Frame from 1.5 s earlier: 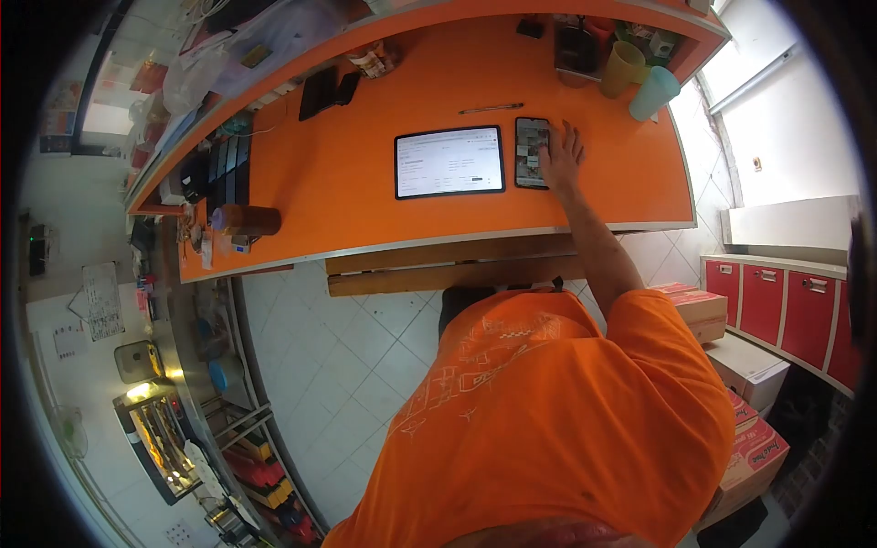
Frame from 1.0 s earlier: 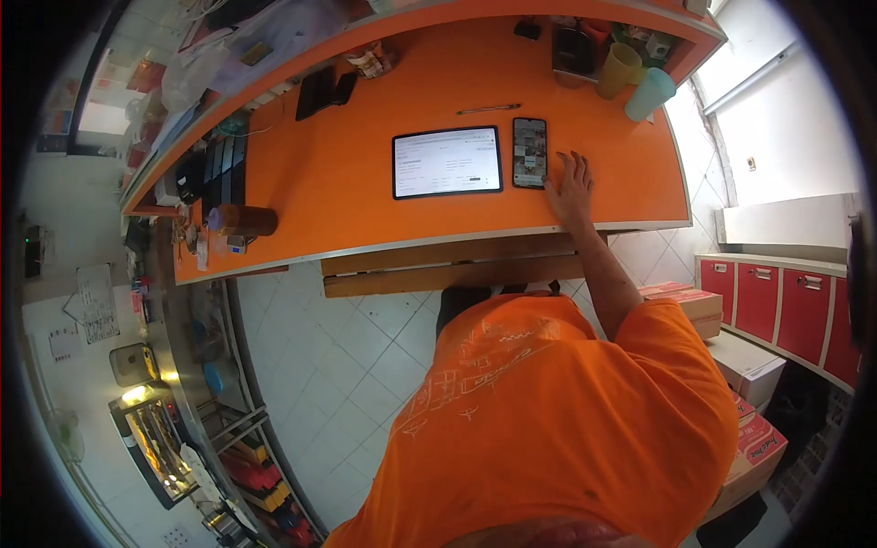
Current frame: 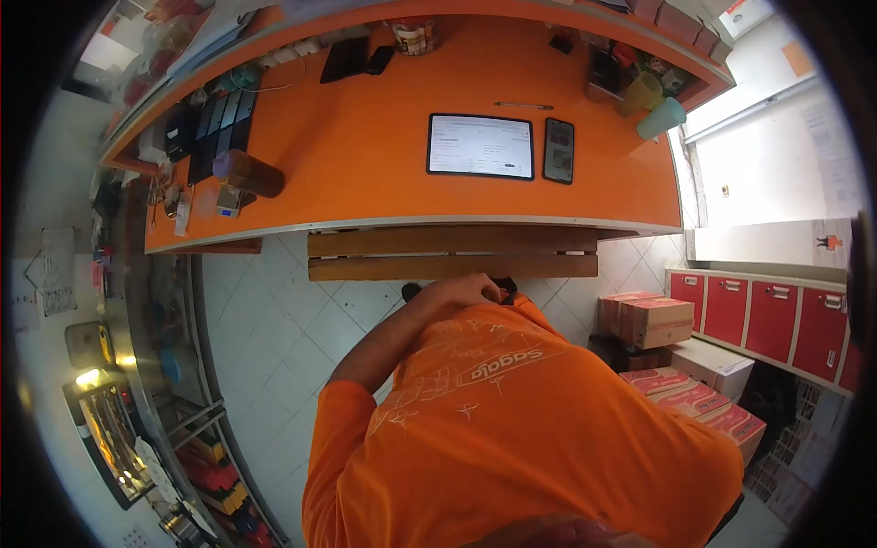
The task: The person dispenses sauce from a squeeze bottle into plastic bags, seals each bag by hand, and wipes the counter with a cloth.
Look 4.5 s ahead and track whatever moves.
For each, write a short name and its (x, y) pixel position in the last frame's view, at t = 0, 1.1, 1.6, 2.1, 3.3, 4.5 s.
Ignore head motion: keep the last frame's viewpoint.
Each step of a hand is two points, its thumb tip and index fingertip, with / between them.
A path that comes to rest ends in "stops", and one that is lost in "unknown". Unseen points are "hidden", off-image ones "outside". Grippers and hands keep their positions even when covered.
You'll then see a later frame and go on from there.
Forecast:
left hand: (498, 311)/(498, 301) (377, 370)/(376, 368) (537, 292)/(541, 264) (523, 310)/(530, 297) (453, 296)/(447, 285) (447, 308)/(434, 309)
right hand: (574, 376)/(575, 376) (543, 275)/(541, 266) (552, 306)/(542, 277) (537, 312)/(554, 297) (514, 320)/(505, 313) (505, 302)/(496, 281)

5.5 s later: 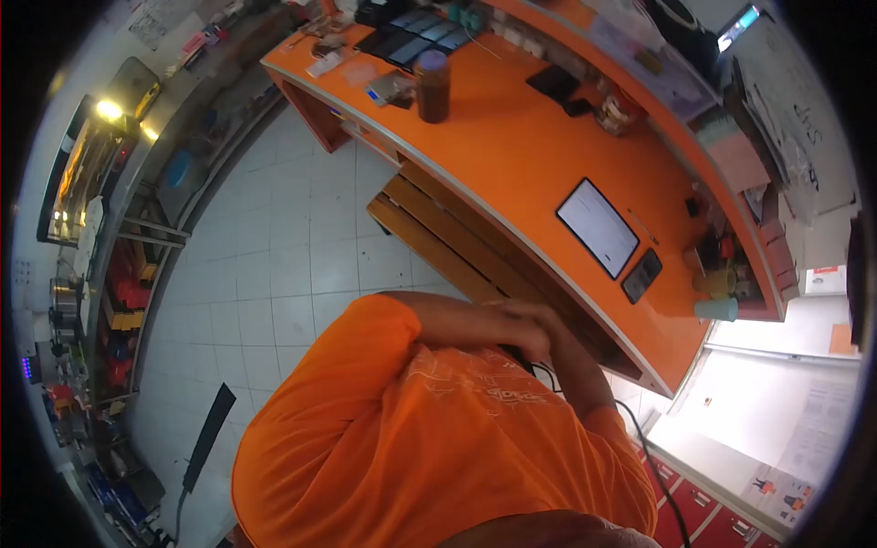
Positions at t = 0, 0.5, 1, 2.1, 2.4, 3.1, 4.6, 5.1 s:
left hand: (532, 357)/(529, 355) (313, 321)/(325, 317) (394, 286)/(400, 292) (295, 190)/(301, 200) (257, 217)/(262, 229) (258, 171)/(253, 176) (363, 77)/(367, 79) (353, 75)/(348, 78)
right hand: (489, 320)/(488, 326) (424, 306)/(427, 309) (460, 380)/(459, 380) (386, 94)/(387, 90) (402, 81)/(403, 67) (365, 61)/(372, 64) (367, 77)/(369, 82) (357, 75)/(362, 76)

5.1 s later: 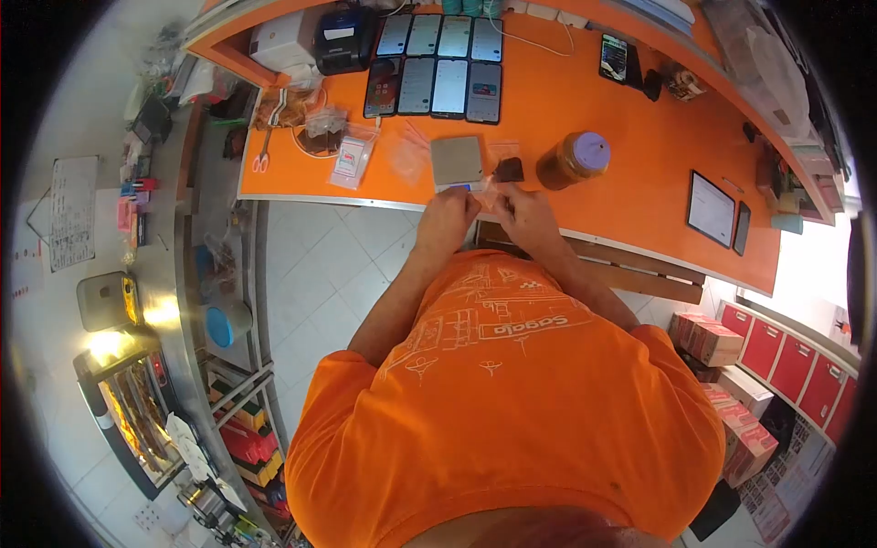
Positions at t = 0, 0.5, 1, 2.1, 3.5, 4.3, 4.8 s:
sauce squeeze bottle with purple cap: (571, 160) (571, 160) (567, 146) (568, 224) (593, 159) stops
small clear zip bag: (484, 199) (508, 193) (498, 186) (504, 209) (500, 188) (508, 200) (519, 195)
left hand: (476, 201)/(468, 205) (506, 200)/(507, 173) (508, 203)/(500, 168) (512, 218)/(512, 196) (496, 183)/(499, 174) (492, 188)/(496, 184) (512, 177)/(518, 183)
right hand: (494, 205)/(497, 200) (529, 188)/(531, 196) (546, 153)/(588, 122) (567, 252)/(534, 201) (529, 202)/(538, 179) (523, 198)/(522, 189) (533, 194)/(533, 192)

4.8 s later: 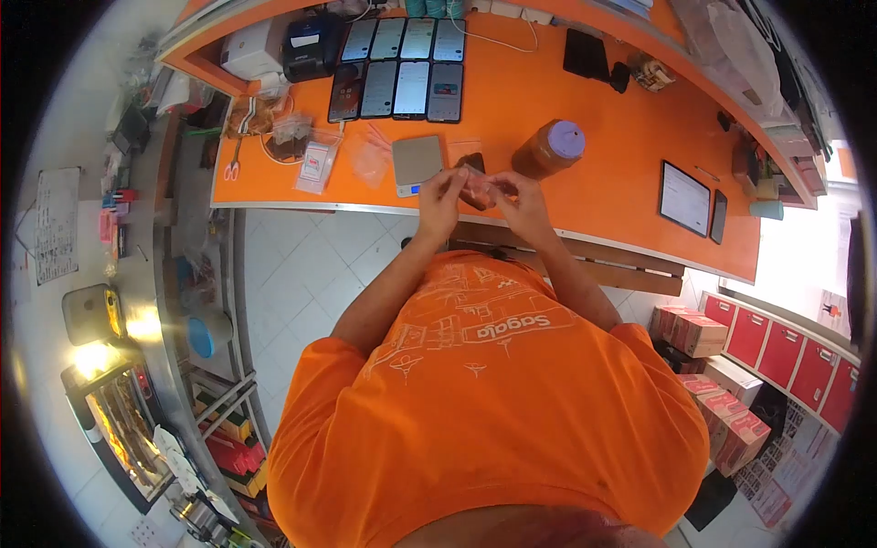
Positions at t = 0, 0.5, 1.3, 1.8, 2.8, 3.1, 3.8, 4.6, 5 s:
sauce squeeze bottle with purple cap: (547, 151) (547, 151) (547, 151) (547, 151) (547, 151) (546, 149) (524, 222) (525, 198) (549, 164)
small clear zip bag: (469, 158) (469, 158) (469, 158) (469, 158) (468, 176) (446, 176) (445, 213) (443, 208) (458, 180)
small clear zip bag: (476, 190) (404, 152) (499, 147) (492, 134) stops
left hand: (466, 172)/(473, 178) (420, 146)/(409, 130) (489, 130)/(486, 127) (457, 143)/(456, 137) (463, 168)/(466, 166) (446, 182)/(443, 173) (447, 218)/(445, 205) (438, 192)/(446, 192) (438, 161)/(453, 159)
right hand: (488, 188)/(490, 186) (508, 199)/(511, 197) (490, 205)/(491, 199) (493, 211)/(493, 204) (493, 171)/(497, 157) (533, 157)/(579, 138) (522, 247)/(480, 200) (521, 229)/(500, 170) (539, 168)/(589, 140)

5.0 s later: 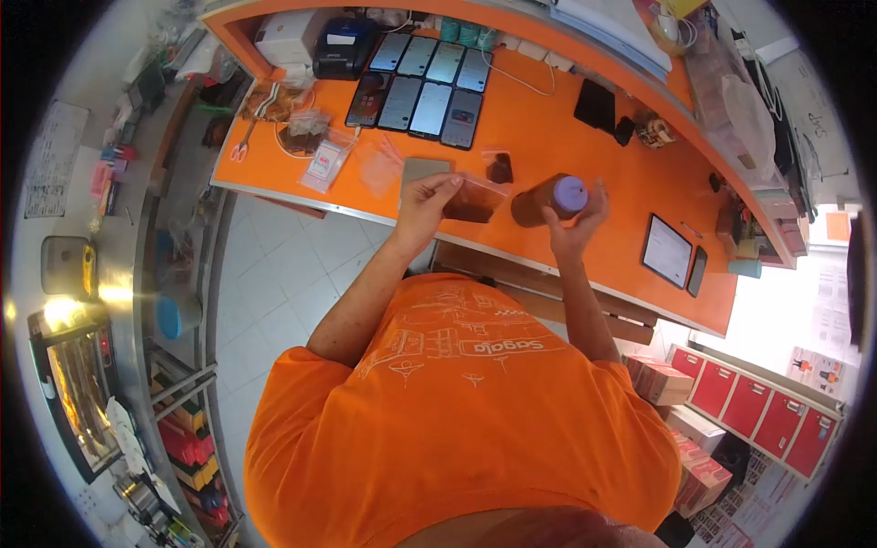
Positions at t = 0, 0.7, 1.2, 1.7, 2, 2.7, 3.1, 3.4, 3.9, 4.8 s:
small clear zip bag: (473, 200) (425, 200) (293, 141) (279, 137) (279, 137) hidden hidden hidden hidden hidden
small clear zip bag: (499, 166) (499, 166) (489, 152) (395, 159) (329, 158) (306, 148) stops
small clear zip bag: hidden hidden hidden (355, 160) (340, 144) (376, 154) (379, 157) (373, 148) (417, 173) (474, 218)
left hand: (456, 180)/(469, 181) (422, 189)/(427, 189) (284, 130)/(281, 124) (361, 165)/(359, 148) (332, 167)/(337, 158) (295, 142)/(295, 136) (339, 152)/(334, 138) (358, 150)/(352, 135) (417, 162)/(411, 150) (473, 224)/(466, 225)
right hand: (543, 203)/(593, 184) (438, 199)/(442, 194) (481, 149)/(489, 135) (394, 150)/(398, 148) (345, 140)/(348, 142) (386, 147)/(391, 145) (395, 146)/(401, 148) (390, 140)/(395, 138) (431, 179)/(432, 174) (486, 229)/(491, 233)

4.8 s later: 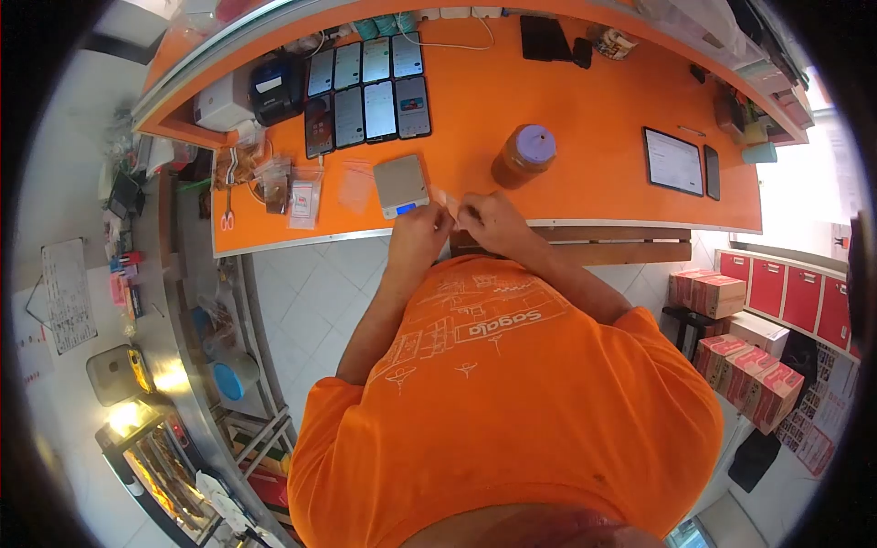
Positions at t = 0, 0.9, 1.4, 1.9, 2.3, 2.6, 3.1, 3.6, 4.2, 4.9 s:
sauce squeeze bottle with purple cap: (523, 156) (523, 156) (516, 137) (532, 121) (550, 159) (536, 138) (520, 135) (517, 138) (529, 184) (541, 197)
small clear zip bag: (445, 207) (418, 202) (416, 212) (375, 241) (362, 244) (375, 231) (406, 217) (456, 183) (431, 191) (442, 204)
left hand: (446, 213)/(441, 216) (428, 212)/(421, 178) (420, 221)/(411, 192) (375, 244)/(366, 223) (370, 244)/(359, 224) (385, 238)/(369, 216) (427, 227)/(400, 202) (473, 192)/(447, 161) (450, 201)/(438, 172) (461, 213)/(453, 183)
right hand: (459, 214)/(467, 215) (523, 166)/(560, 137) (511, 129)/(548, 99) (566, 85)/(534, 73) (572, 72)/(530, 63) (561, 76)/(515, 70) (508, 126)/(534, 87) (500, 147)/(532, 113) (518, 215)/(465, 173) (524, 229)/(473, 186)

